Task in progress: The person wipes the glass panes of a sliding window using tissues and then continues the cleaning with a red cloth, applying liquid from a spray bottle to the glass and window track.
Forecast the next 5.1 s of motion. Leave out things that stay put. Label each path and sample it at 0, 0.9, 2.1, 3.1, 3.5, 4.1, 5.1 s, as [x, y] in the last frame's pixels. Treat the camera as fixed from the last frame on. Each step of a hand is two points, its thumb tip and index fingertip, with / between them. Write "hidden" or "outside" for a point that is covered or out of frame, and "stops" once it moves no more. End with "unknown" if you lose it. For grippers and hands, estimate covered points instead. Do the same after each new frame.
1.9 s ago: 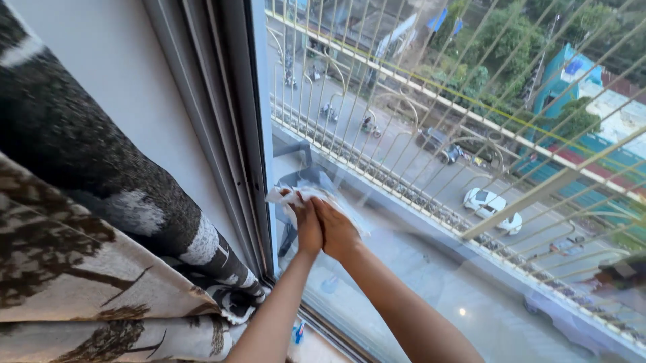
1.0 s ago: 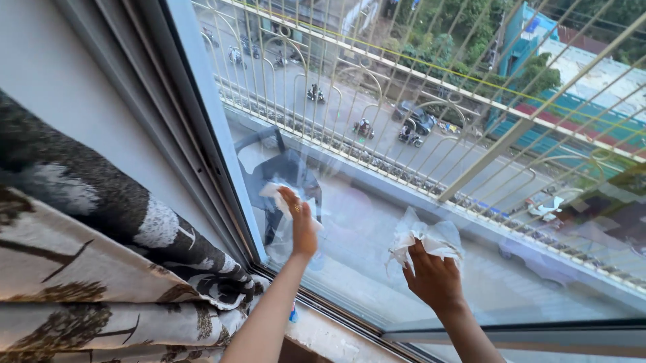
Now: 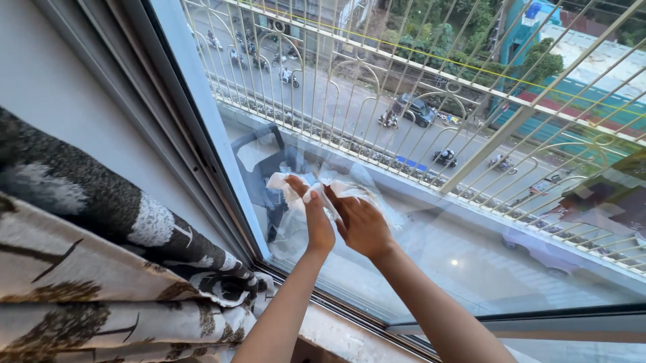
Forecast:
crumpled white tissue: [291, 189] [257, 190] [495, 156] [444, 251] [417, 260] [369, 276] [303, 271]
crumpled white tissue: [348, 197] [326, 205] [637, 254] [519, 251] [496, 269] [444, 272] [340, 256]
left hand: [315, 194]/[294, 177] [236, 178]/[240, 176] [474, 181]/[518, 154] [448, 239]/[448, 233] [406, 245]/[411, 241] [358, 263]/[366, 256] [289, 265]/[296, 258]
right hand: [337, 219]/[330, 190] [331, 225]/[323, 200] [573, 236]/[619, 228] [516, 275]/[515, 249] [533, 269]/[508, 248] [470, 266]/[446, 250] [352, 240]/[334, 241]

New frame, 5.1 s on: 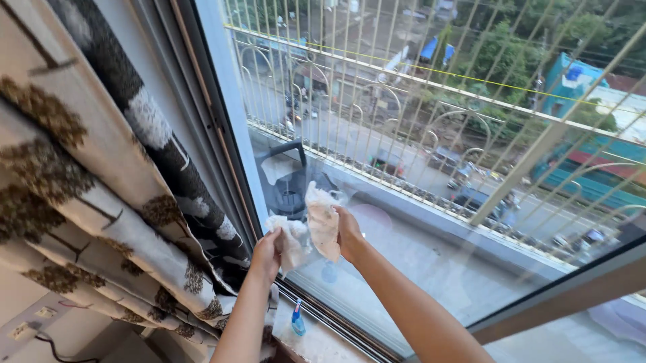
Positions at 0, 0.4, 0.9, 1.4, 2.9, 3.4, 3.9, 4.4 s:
crumpled white tissue: [289, 240] [271, 302] outside outside outside outside outside outside
crumpled white tissue: [323, 222] [324, 251] outside [428, 342] outside outside outside outside
left hand: [276, 230]/[284, 227] [261, 291]/[269, 287] outside/[312, 359] outside outside outside outside outside
right hand: [336, 206]/[320, 207] [335, 235]/[316, 237] [401, 328]/[389, 344] [444, 309]/[422, 313] outside outside outside outside

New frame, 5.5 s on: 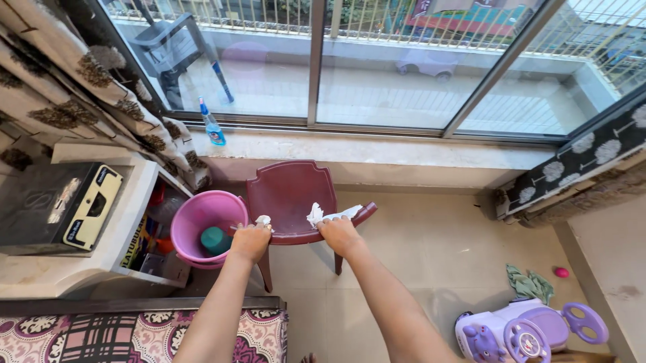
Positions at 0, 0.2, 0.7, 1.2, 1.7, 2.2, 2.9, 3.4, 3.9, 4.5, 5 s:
crumpled white tissue: [262, 222] [299, 219] [417, 236] [503, 262] [505, 260] [449, 224] [200, 332] outside [176, 361] [163, 361] outside
crumpled white tissue: [328, 215] [363, 217] [480, 244] [574, 284] [575, 289] [491, 213] [256, 282] [198, 362] [197, 347] [185, 357] [202, 349]
maroon plastic chair: [293, 205] [314, 206] [393, 221] [459, 239] [465, 239] [467, 223] stops
left hand: [263, 234]/[264, 231] [295, 232]/[297, 229] [400, 246]/[400, 245] [485, 272]/[482, 268] [484, 278]/[483, 264] [439, 231]/[428, 226] [202, 315]/[200, 303] [183, 360]/[185, 346] [188, 360]/[192, 345] outside outside
right hand: [330, 232]/[324, 228] [364, 233]/[357, 230] [470, 259]/[464, 255] [555, 297]/[548, 291] [556, 300]/[548, 294] [470, 233]/[469, 220] [276, 278]/[259, 275] [222, 342]/[208, 333] [218, 341]/[211, 328] [198, 342]/[192, 326] outside

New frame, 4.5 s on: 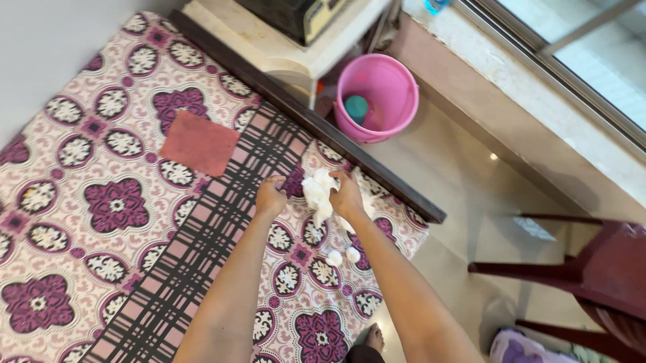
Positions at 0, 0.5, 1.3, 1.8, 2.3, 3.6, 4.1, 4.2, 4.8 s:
crumpled white tissue: [331, 200] [348, 205] [348, 205] [348, 205] [348, 205] hidden hidden hidden hidden
red cloth: [199, 143] [199, 143] [183, 130] [176, 157] [259, 120] outside outside outside outside
left hand: [282, 191]/[282, 179] [190, 182]/[186, 171] [187, 159]/[186, 146] [173, 162]/[173, 158] [214, 111]/[219, 82] outside outside outside outside
right hand: [332, 192]/[333, 175] [255, 192]/[252, 158] [230, 166]/[233, 152] [232, 144]/[233, 134] [307, 107]/[301, 81] outside outside outside outside

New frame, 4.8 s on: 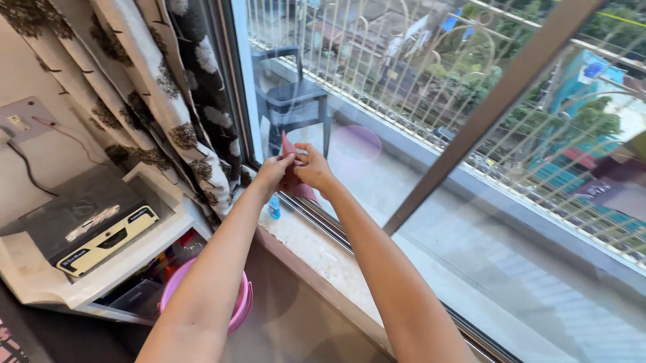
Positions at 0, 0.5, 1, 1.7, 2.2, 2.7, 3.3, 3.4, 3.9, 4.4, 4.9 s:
red cloth: [292, 169] [252, 183] [243, 196] [244, 192] [246, 192] [253, 168] [286, 165] [293, 164] [327, 161] [312, 118] [336, 123]
blue spray bottle: [275, 207] [275, 207] [275, 207] [273, 199] [274, 207] [259, 174] [298, 156] [308, 160] [339, 172] [353, 178] [361, 172]
left hand: [290, 153]/[297, 161] [245, 178]/[251, 176] [236, 190]/[232, 171] [238, 200]/[243, 192] [242, 206]/[245, 197] [265, 193]/[264, 172] [298, 169]/[301, 155] [307, 171]/[308, 159] [325, 169]/[332, 157] [311, 113]/[302, 102] [333, 117]/[335, 113]
right hand: [297, 170]/[295, 145] [279, 180]/[279, 172] [270, 210]/[267, 203] [268, 207]/[274, 196] [276, 209]/[274, 201] [259, 160]/[273, 153] [283, 147]/[303, 137] [298, 144]/[315, 139] [343, 143]/[354, 138] [360, 142]/[368, 143] [369, 133]/[375, 137]

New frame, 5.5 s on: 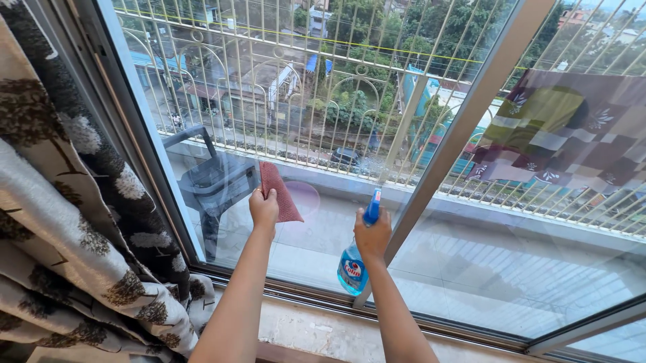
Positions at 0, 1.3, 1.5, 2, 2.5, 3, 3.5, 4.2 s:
red cloth: [280, 194] [169, 270] [178, 278] [235, 286] [257, 323] [226, 302] [175, 309] [202, 304]
blue spray bottle: [357, 254] [223, 315] [245, 329] [321, 348] outside outside outside outside
left hand: [274, 188]/[275, 185] [164, 269]/[165, 259] [174, 277]/[174, 268] [231, 287]/[229, 275] [254, 321]/[252, 311] [224, 302]/[223, 298] [173, 309]/[172, 300] [198, 303]/[200, 295]
right hand: [361, 209]/[369, 215] [195, 280]/[207, 268] [222, 297]/[233, 284] [307, 306]/[319, 299] [335, 356]/[345, 337] [298, 345]/[307, 320] [245, 354]/[249, 326] [291, 355]/[296, 331]

